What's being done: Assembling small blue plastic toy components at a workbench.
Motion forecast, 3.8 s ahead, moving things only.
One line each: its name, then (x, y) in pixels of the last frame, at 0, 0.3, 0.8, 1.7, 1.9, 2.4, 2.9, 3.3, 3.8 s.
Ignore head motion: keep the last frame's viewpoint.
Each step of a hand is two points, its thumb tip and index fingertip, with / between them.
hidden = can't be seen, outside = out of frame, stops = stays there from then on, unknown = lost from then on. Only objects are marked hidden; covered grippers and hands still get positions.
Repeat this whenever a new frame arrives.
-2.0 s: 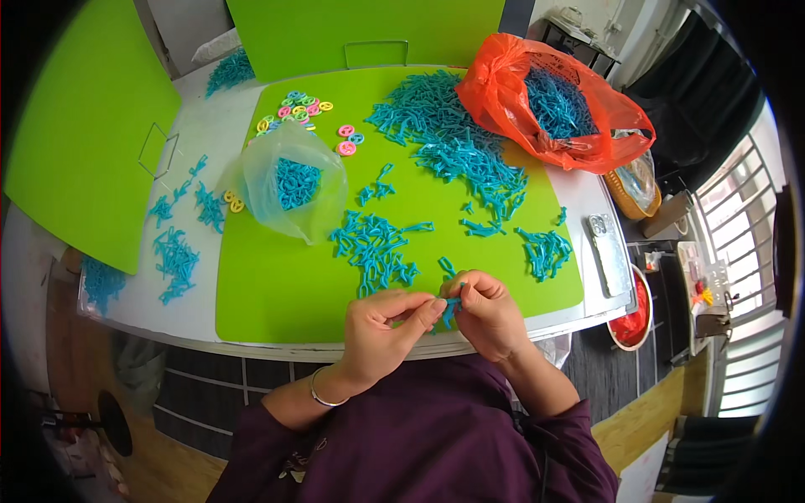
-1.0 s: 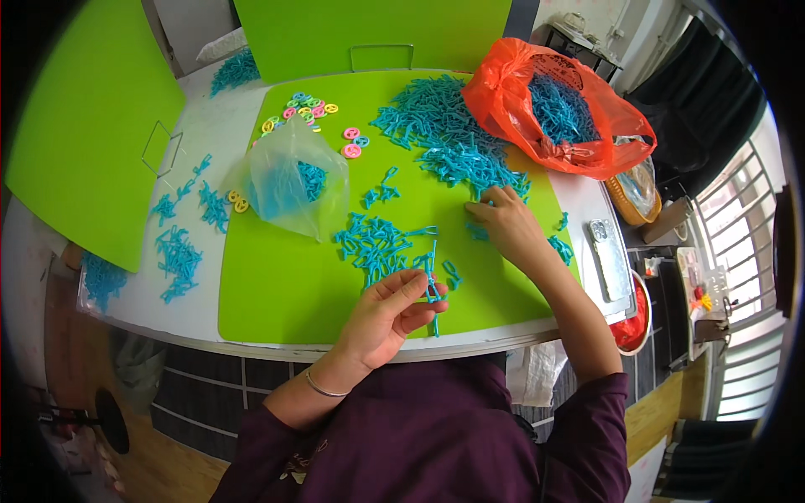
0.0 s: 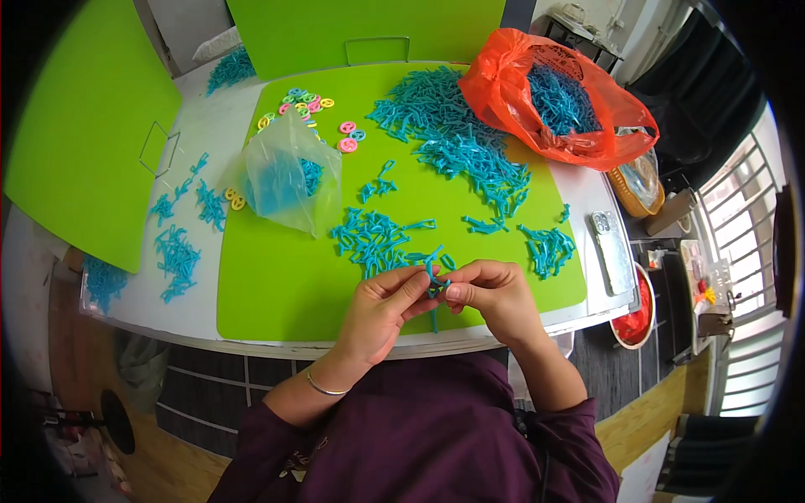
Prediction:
blue plastic toy assembly: (433, 274) (436, 276) (444, 287) (344, 270) (267, 254) (292, 272) (336, 289) (197, 259) hidden
blue plastic toy assembly: (434, 321) (434, 321) (434, 321) (434, 321) (434, 321) (434, 321) (434, 321) (436, 304) (432, 308)
left hand: (416, 277)/(431, 269) (421, 284)/(434, 275) (423, 296)/(428, 285) (358, 283)/(360, 271) (279, 265)/(286, 255) (282, 270)/(314, 262) (366, 313)/(364, 296) (207, 263)/(198, 238) (370, 306)/(380, 281)
right hand: (450, 289)/(447, 283) (453, 292)/(449, 287) (449, 302)/(446, 299) (482, 273)/(479, 257) (516, 239)/(515, 225) (486, 260)/(484, 247) (457, 305)/(454, 292) (439, 331)/(434, 310) (449, 318)/(447, 297)

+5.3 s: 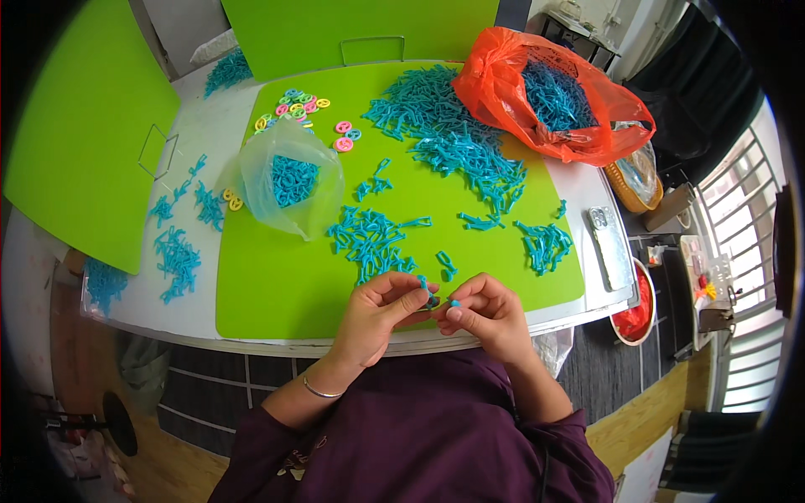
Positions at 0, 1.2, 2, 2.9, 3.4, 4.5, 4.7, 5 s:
blue plastic toy assembly: (426, 293) (439, 305) (423, 287) (432, 299) (442, 293) (395, 291) (411, 291) (430, 287)
blue plastic link piece: (444, 260) (444, 260) (446, 263) (446, 285) hidden hidden hidden hidden
left hand: (417, 293)/(420, 285) (432, 310)/(435, 300) (424, 299)/(429, 280) (424, 293)/(445, 278) (437, 305)/(450, 287) (423, 304)/(426, 293) (424, 303)/(432, 296) (429, 310)/(435, 303)
right hand: (455, 309)/(452, 299) (446, 315)/(445, 307) (450, 268)/(454, 249) (459, 292)/(463, 279) (459, 300)/(461, 292) (508, 250)/(507, 239) (493, 271)/(496, 259) (465, 289)/(451, 286)

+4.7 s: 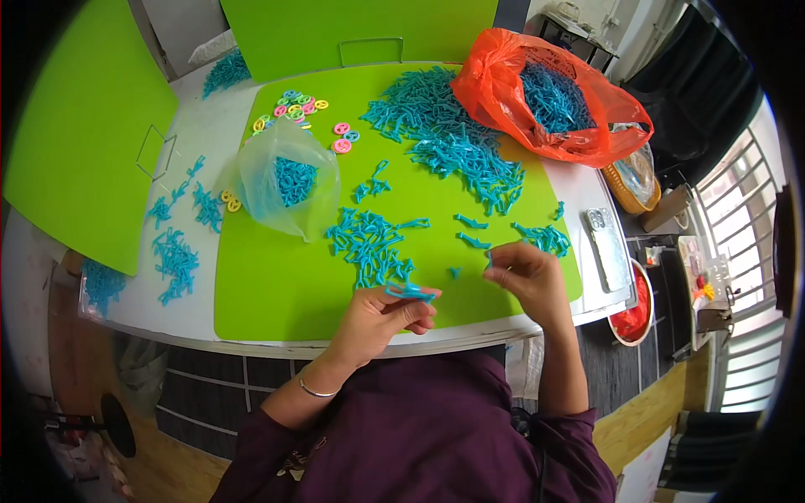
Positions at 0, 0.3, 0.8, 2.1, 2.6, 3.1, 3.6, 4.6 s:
blue plastic toy assembly: (410, 293) (429, 289) (438, 306) hidden hidden hidden hidden hidden
blue plastic toy assembly: (472, 241) (472, 241) (472, 241) (471, 242) (402, 275) (425, 285) (430, 287) (424, 293)
small blue plastic connector: (454, 272) (454, 272) (454, 272) (454, 272) (454, 274) (445, 294) (440, 296) hidden
left hand: (423, 305)/(431, 297) (428, 312)/(434, 304) (426, 318)/(425, 315) (258, 258)/(252, 242) (407, 283)/(415, 266) (414, 287)/(424, 272) (418, 290)/(425, 279) (430, 306)/(434, 286)
right hand: (491, 273)/(495, 261) (464, 290)/(450, 287) (445, 307)/(438, 305) (485, 261)/(488, 252) (449, 296)/(452, 272) (454, 294)/(449, 287) (449, 296)/(442, 290) (509, 203)/(511, 198)

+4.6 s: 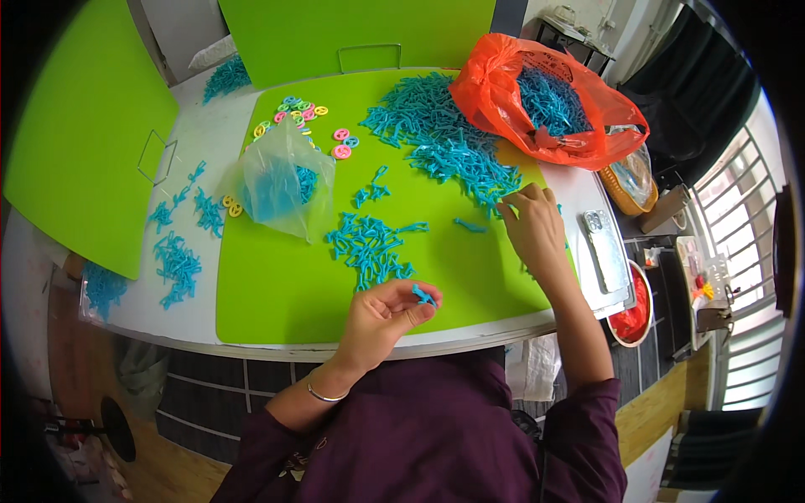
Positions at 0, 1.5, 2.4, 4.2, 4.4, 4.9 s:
blue plastic toy assembly: (423, 296) (436, 299) (395, 291) (414, 287) (415, 290) (429, 314)
left hand: (428, 308)/(432, 289) (431, 307)/(443, 286) (413, 296)/(412, 283) (427, 305)/(432, 290) stops
right hand: (505, 207)/(508, 201) (462, 301)/(463, 297) (498, 231)/(498, 220) (465, 287)/(460, 279) (472, 279)/(461, 272) (470, 291)/(459, 279)

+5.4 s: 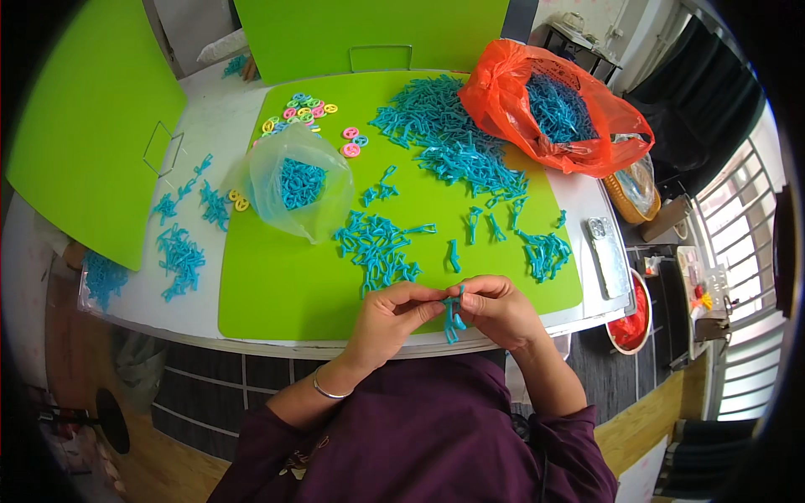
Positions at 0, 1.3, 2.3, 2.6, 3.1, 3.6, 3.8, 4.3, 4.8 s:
blue plastic toy assembly: (453, 318) (311, 266) hidden hidden hidden hidden hidden hidden hidden
blue plastic toy assembly: hidden hidden (432, 303) (415, 298) (419, 293) (429, 296) (430, 297) (431, 302) (413, 288)
left hand: (435, 309)/(441, 296) (284, 271)/(282, 261) (422, 297)/(433, 284) (403, 289)/(411, 271) (404, 295)/(414, 281) (415, 290)/(422, 282) (416, 293)/(423, 286) (427, 308)/(428, 297) (424, 304)/(424, 282)
right hand: (468, 297)/(456, 288) (466, 281)/(465, 267) (481, 214)/(478, 206) (486, 216)/(488, 208) (471, 282)/(466, 274) (445, 306)/(445, 301) (444, 308)/(447, 305) (437, 320)/(437, 315) (467, 261)/(455, 251)

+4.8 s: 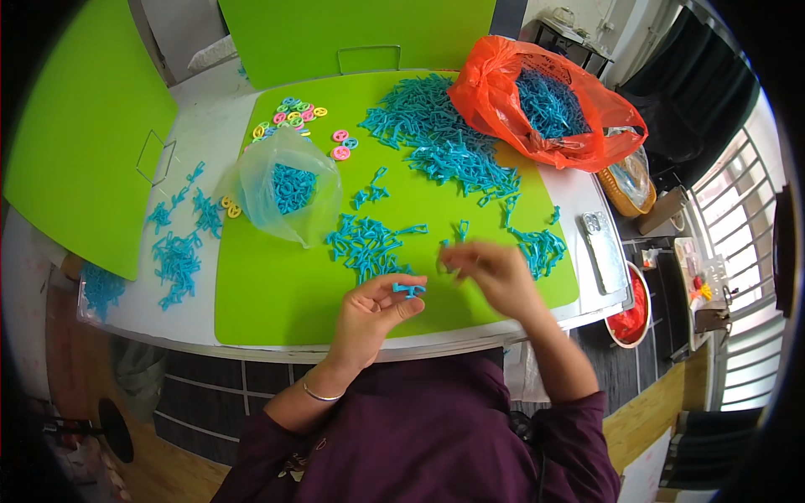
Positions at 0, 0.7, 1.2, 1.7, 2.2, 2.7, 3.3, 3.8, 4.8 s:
blue plastic toy assembly: (407, 289) (414, 292) (422, 296) (424, 295) (416, 295) (427, 300) (428, 297) (404, 300) (406, 301)
left hand: (419, 305)/(418, 283) (421, 304)/(426, 281) (427, 310)/(432, 283) (428, 308)/(433, 279) (412, 296)/(427, 278) (419, 301)/(434, 285) (420, 308)/(436, 292) (416, 303)/(425, 286) (429, 313)/(425, 292)
right hand: (461, 261)/(448, 251) (491, 203)/(488, 194) (465, 224)/(459, 199) (451, 202)/(449, 191) (477, 226)/(478, 218) (458, 293)/(450, 278) (452, 310)/(455, 301) (441, 299)/(440, 284) (459, 265)/(456, 259)

